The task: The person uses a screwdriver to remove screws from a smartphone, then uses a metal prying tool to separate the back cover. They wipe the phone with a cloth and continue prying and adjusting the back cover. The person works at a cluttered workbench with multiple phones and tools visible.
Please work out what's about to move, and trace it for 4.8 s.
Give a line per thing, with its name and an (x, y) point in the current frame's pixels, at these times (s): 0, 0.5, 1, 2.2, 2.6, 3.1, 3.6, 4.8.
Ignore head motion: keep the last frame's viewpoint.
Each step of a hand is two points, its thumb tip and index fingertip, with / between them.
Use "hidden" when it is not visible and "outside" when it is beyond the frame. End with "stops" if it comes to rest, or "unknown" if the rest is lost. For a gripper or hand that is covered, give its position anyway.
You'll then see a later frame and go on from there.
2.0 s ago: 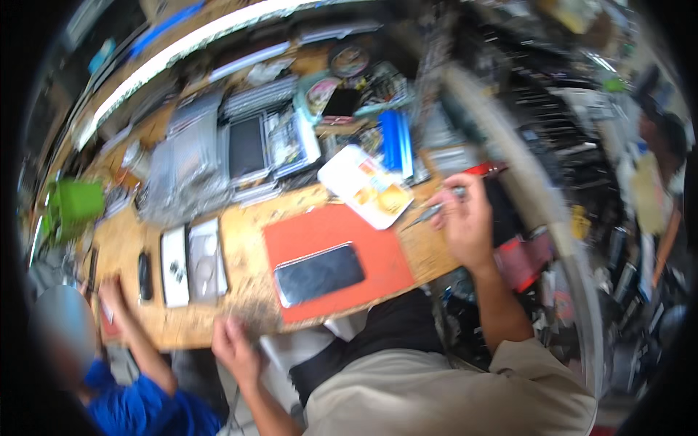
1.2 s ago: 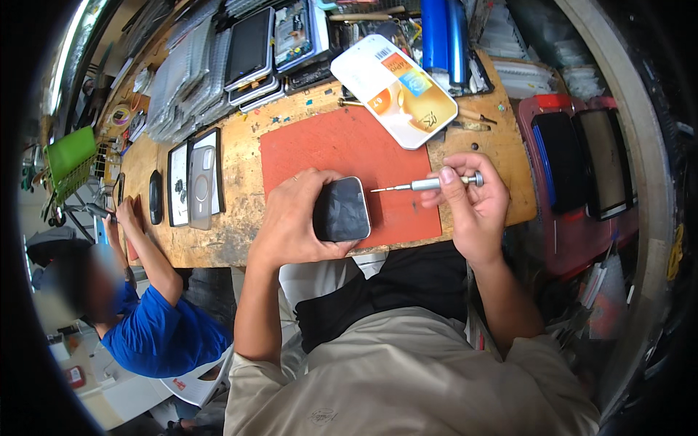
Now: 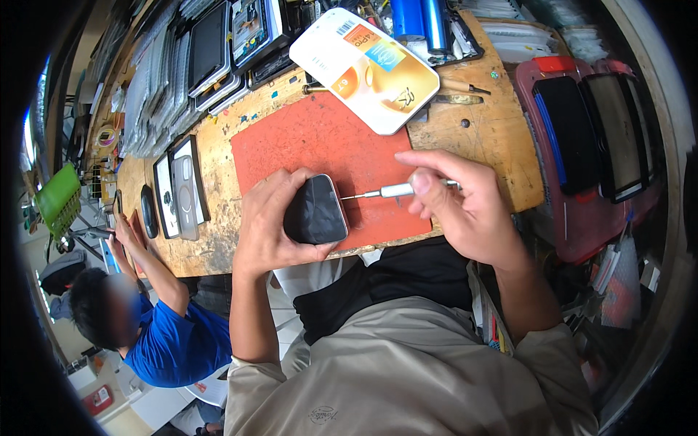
dark purple smartphone: (310, 211) (311, 209) (303, 214) (306, 207) (298, 202) (297, 199) (300, 195) (303, 197)
silver precision screwdriver: (399, 190) (395, 187) (391, 190) (416, 191) (425, 172) (394, 198) (387, 194) (387, 198)
left hand: (326, 238)/(308, 175) (325, 235)/(309, 176) (325, 246)/(309, 175) (318, 235)/(303, 169) (305, 187)/(291, 155) (302, 183)/(294, 151) (309, 195)/(301, 147) (305, 193)/(306, 150)
right hand: (416, 173)/(395, 161) (412, 180)/(386, 180) (410, 181)/(385, 185) (428, 185)/(418, 164) (436, 166)/(432, 151) (410, 195)/(404, 180) (400, 195)/(395, 180) (407, 205)/(386, 175)

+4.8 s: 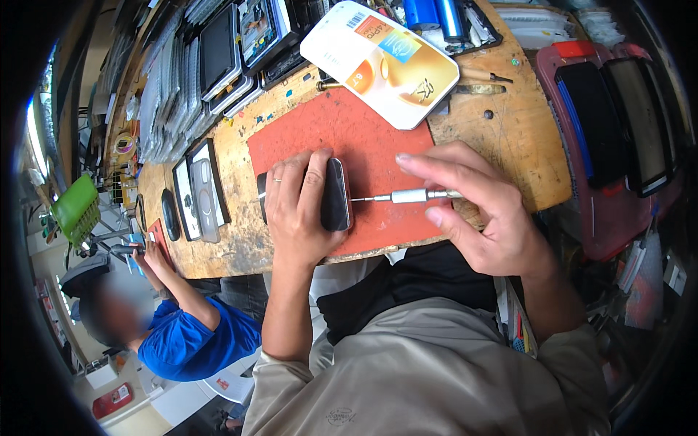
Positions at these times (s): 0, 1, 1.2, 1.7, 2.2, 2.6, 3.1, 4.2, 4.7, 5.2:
dark purple smartphone: (324, 196) (322, 193) (324, 191) (329, 187) (336, 183) (311, 186) stops
silver precision screwdriver: (409, 196) (413, 189) (448, 179) (433, 165) (422, 155) (402, 221) hidden hidden hidden hidden
tan screen panel with black border: (641, 122) (641, 122) (641, 122) (641, 122) (641, 122) (641, 122) (636, 112) (247, 200) (247, 200) (278, 144)
left hand: (326, 192)/(324, 148) (334, 196)/(323, 148) (337, 196)/(327, 146) (350, 190)/(332, 144) (378, 203)/(334, 143) (348, 214)/(345, 220) (267, 215)/(280, 228) (254, 248)/(251, 255) (220, 209)/(222, 214) (202, 160)/(205, 158)
right hand: (430, 204)/(408, 172) (441, 190)/(419, 138) (474, 144)/(456, 97) (361, 194)/(370, 190) (384, 175)/(393, 173) (362, 229)/(363, 225) (623, 152)/(630, 139) (267, 177)/(237, 174) (304, 242)/(292, 231) (402, 225)/(377, 227)

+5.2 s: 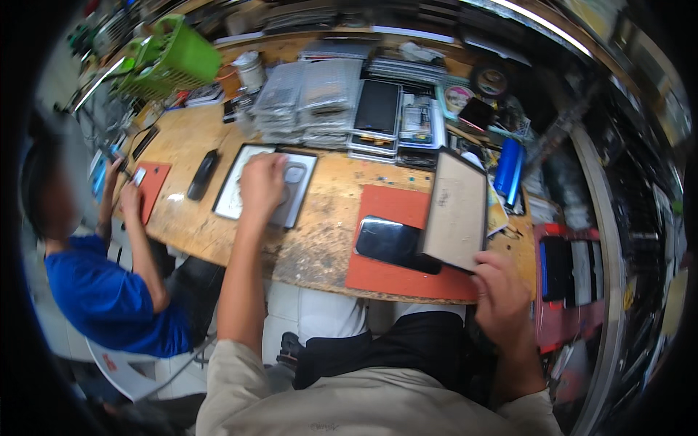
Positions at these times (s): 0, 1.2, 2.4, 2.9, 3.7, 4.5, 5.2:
dark purple smartphone: (397, 244) (397, 244) (397, 244) (397, 244) (405, 238) (407, 263) (411, 261)
tan screen panel with black border: (456, 209) hidden hidden (581, 265) stops
perforated metal tweezers (prying tool): hidden (511, 131) (524, 245) (502, 278) (515, 251) (483, 271) (493, 268)
left hand: (283, 162)/(282, 162) (368, 252)/(364, 243) (448, 261)/(456, 253) (449, 259)/(449, 250) (428, 257)/(412, 219) (438, 272)/(402, 252) (438, 267)/(399, 247)
right hand: (478, 277)/(474, 271) (507, 145)/(527, 116) (551, 250)/(551, 245) (486, 272)/(486, 269) (478, 253)/(479, 247) (428, 273)/(436, 259) (460, 263)/(475, 234)

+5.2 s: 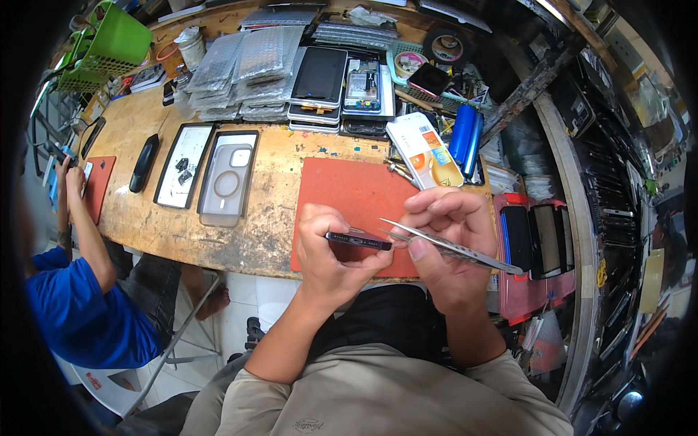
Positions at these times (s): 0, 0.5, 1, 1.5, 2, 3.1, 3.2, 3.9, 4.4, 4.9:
dark purple smartphone: (359, 239) (347, 240) (348, 241) (362, 243) (363, 241) (360, 246) (360, 246) (368, 244) (372, 245) (374, 247)
perforated metal tweezers (prying tool): (450, 246) (420, 279) (421, 279) (437, 277) (425, 292) (438, 292) (436, 294) (417, 312) (422, 308) (430, 307)
left hand: (390, 244)/(343, 225) (388, 245)/(338, 227) (388, 249)/(340, 229) (394, 251)/(352, 233) (392, 253)/(351, 233) (403, 254)/(346, 237) (402, 256)/(346, 237) (398, 248)/(353, 236) (399, 250)/(357, 237) (389, 257)/(359, 239)
right hand: (412, 242)/(428, 208) (374, 267)/(384, 250) (374, 265)/(383, 250) (383, 267)/(395, 256) (379, 271)/(392, 264) (380, 281)/(397, 265) (379, 280)/(396, 265) (377, 284)/(387, 277) (381, 286)/(394, 278) (388, 280)/(397, 276)

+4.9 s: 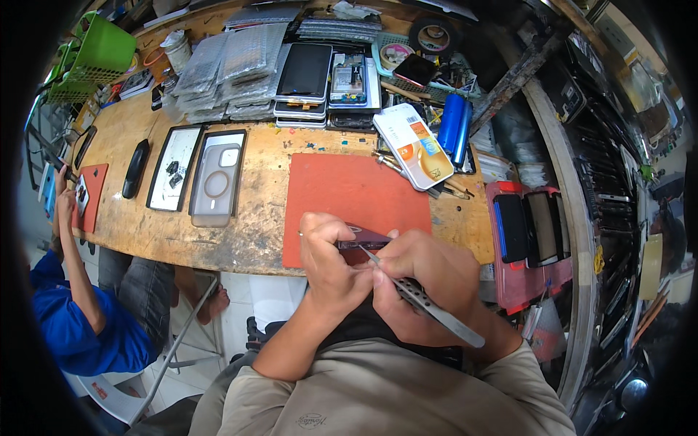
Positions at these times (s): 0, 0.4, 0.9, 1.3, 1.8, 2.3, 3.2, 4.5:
dark purple smartphone: (364, 240) (363, 239) (365, 240) (367, 242) (354, 237) (352, 237) (345, 221) (319, 250)
perforated metal tweezers (prying tool): (420, 299) (425, 295) (423, 297) (421, 304) (465, 269) (428, 282) (521, 265) hidden
left hand: (380, 250)/(347, 232) (389, 251)/(347, 234) (385, 250)/(348, 235) (382, 251)/(351, 236) (388, 238)/(338, 229) (381, 245)/(338, 230) (366, 223)/(331, 212) (357, 266)/(300, 237)
right hand: (377, 273)/(385, 268) (377, 272)/(388, 267) (380, 275)/(391, 269) (377, 276)/(389, 269) (416, 259)/(431, 247) (373, 263)/(387, 256) (457, 229)/(475, 229) unknown

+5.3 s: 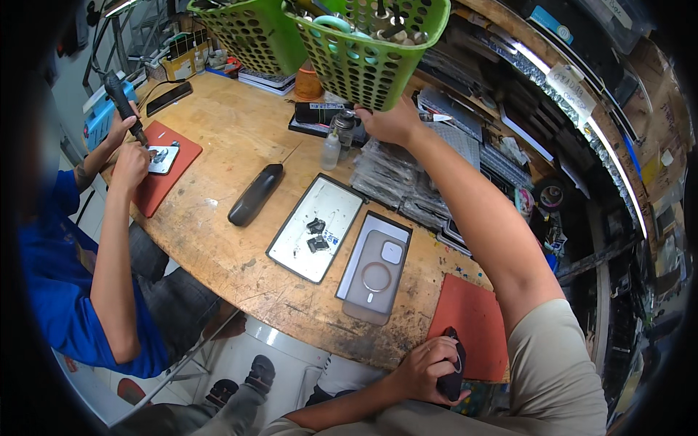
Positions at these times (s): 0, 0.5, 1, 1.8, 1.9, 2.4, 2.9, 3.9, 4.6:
dark purple smartphone: (450, 365) (450, 367) (454, 360) (468, 323) (466, 321) (465, 321) (450, 325) (444, 343) (440, 343)
small cleaning brush: hidden (425, 113) (433, 125) (528, 332) (528, 332) (529, 337) outside hidden hidden
left hand: (469, 390)/(453, 366) (470, 390)/(453, 367) (478, 373)/(455, 350) (478, 324)/(469, 311) (479, 326)/(471, 313) (475, 322)/(458, 289) (479, 345)/(497, 314) (441, 352)/(461, 321) (432, 353)/(454, 318)
right hand: (363, 107)/(364, 101) (364, 109)/(364, 105) (388, 113)/(386, 109) (500, 335)/(509, 327) stops

